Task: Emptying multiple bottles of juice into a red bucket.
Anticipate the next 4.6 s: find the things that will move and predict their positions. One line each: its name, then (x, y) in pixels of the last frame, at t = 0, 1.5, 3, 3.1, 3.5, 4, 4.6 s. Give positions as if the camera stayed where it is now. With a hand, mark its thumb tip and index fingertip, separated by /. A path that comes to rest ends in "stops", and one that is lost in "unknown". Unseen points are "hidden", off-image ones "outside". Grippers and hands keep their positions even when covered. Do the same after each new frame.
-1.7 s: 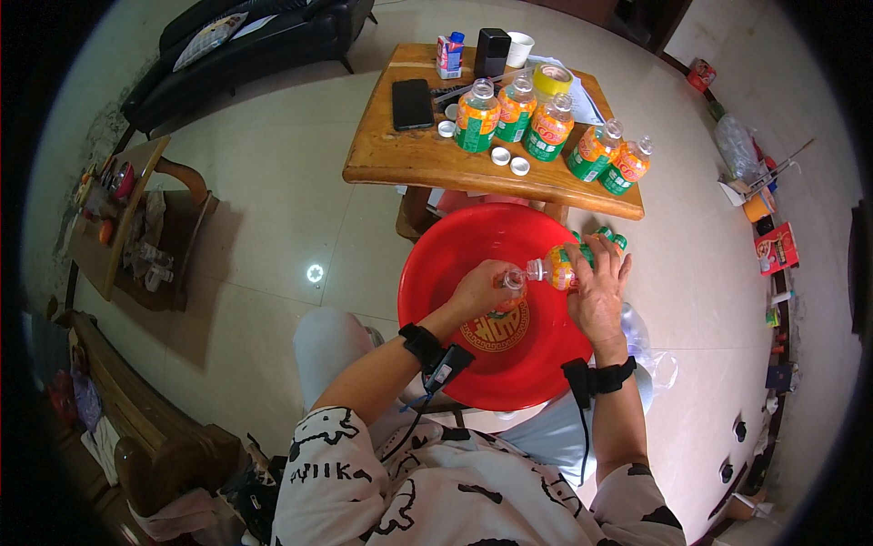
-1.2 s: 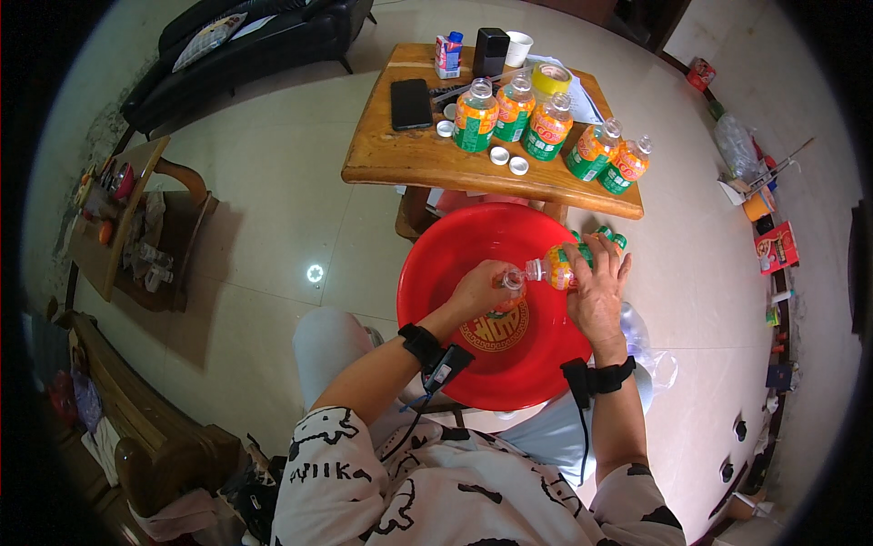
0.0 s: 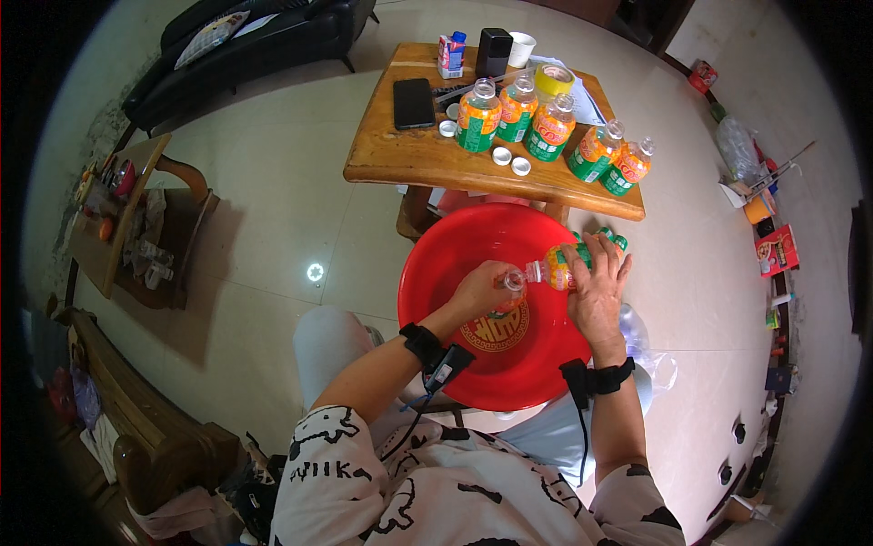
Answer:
right hand: (582, 284)/(567, 246) (578, 282)/(559, 248) (556, 282)/(535, 258) (556, 282)/(535, 258) (555, 278)/(534, 255) (562, 276)/(542, 251) (559, 290)/(559, 247)

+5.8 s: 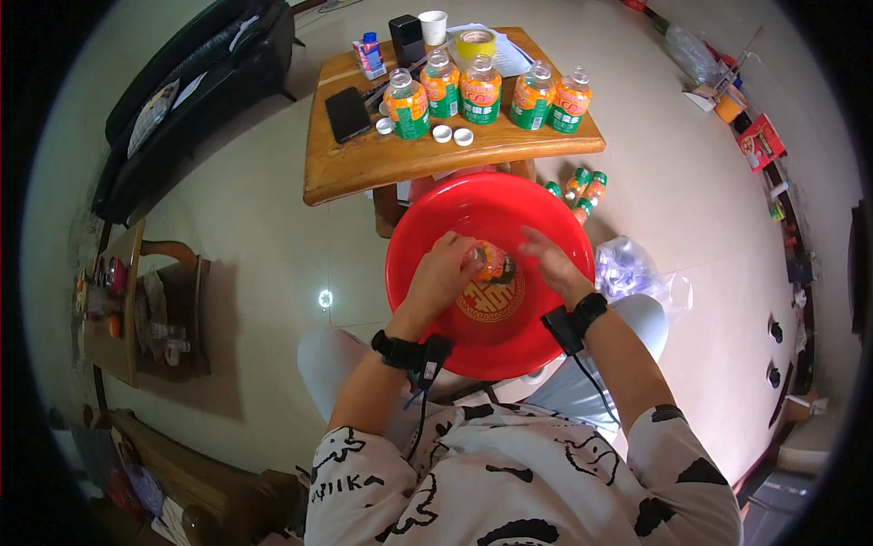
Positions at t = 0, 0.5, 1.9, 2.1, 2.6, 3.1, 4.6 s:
orange and green juice bottle: (488, 262) (491, 281) (530, 280) (524, 277) (503, 278) (450, 294) (528, 273)
left hand: (481, 263)/(478, 245) (486, 273)/(476, 267) (519, 267)/(525, 253) (522, 264)/(516, 249) (503, 289)/(498, 246) (457, 276)/(447, 264) (475, 278)/(485, 276)
right hand: (524, 251)/(525, 233) (506, 271)/(500, 258) (527, 256)/(535, 253) (522, 261)/(528, 257) (501, 271)/(507, 239) (524, 272)/(518, 275) (532, 258)/(544, 252)

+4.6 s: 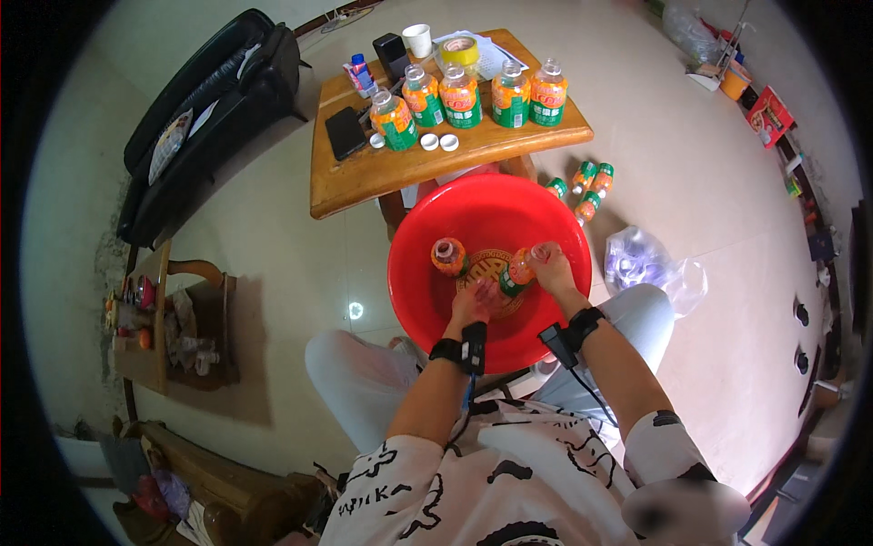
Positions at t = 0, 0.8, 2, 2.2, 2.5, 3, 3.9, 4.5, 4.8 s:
orange and green juice bottle: (521, 269) (509, 265) (481, 284) (485, 277) (515, 265) (517, 272) (515, 266) (496, 281) (602, 169)
left hand: (471, 280)/(481, 277) (486, 307)/(477, 277) (494, 290)/(493, 268) (494, 286)/(493, 267) (485, 290)/(480, 273) (492, 306)/(486, 283) (493, 314)/(488, 289) (478, 280)/(470, 258) (467, 288)/(460, 258)
right hand: (523, 254)/(535, 246) (520, 257)/(525, 237) (525, 292)/(506, 248) (526, 282)/(521, 231) (544, 259)/(543, 210) (543, 272)/(535, 225) (536, 285)/(532, 239) (528, 299)/(516, 248) (589, 212)/(603, 173)

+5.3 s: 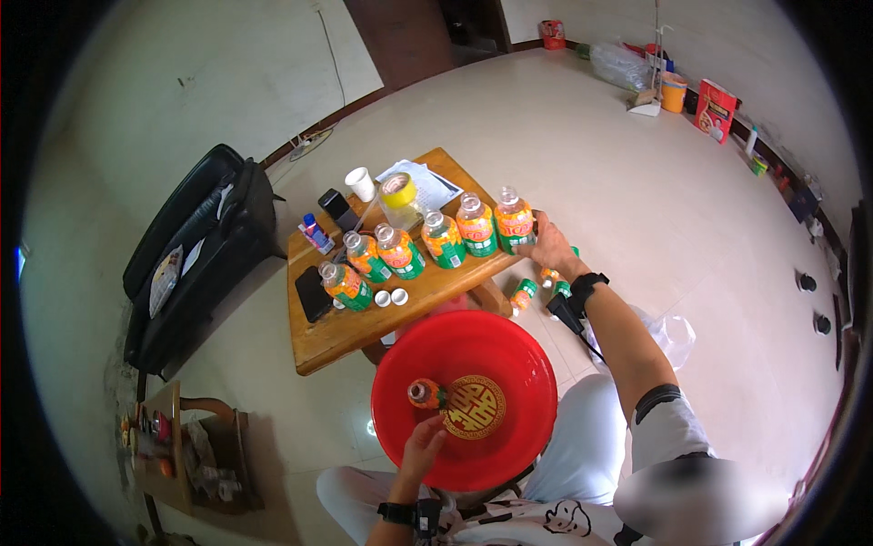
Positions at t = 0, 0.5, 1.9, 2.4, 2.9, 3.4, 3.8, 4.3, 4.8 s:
orange and green juice bottle: (514, 222) (499, 221) stops
orange and green juice bottle: (426, 394) (426, 394) (453, 403) (480, 392) (457, 406) (466, 400) (469, 404) (458, 411) (465, 414)
left hand: (442, 432)/(441, 416) (440, 439)/(437, 422) (404, 388)/(426, 386) (434, 394)/(458, 387) (425, 391)/(440, 385) (435, 392)/(445, 385) (426, 391)/(443, 387) (422, 393)/(439, 387) (419, 394)/(442, 389)
right hand: (516, 250)/(531, 215) (498, 249)/(509, 211) (474, 377)/(469, 381) (469, 382)/(481, 363) (465, 398)/(477, 374) (469, 391)/(481, 370) (470, 392)/(477, 389) (475, 386)/(470, 393) (482, 386)/(474, 397)

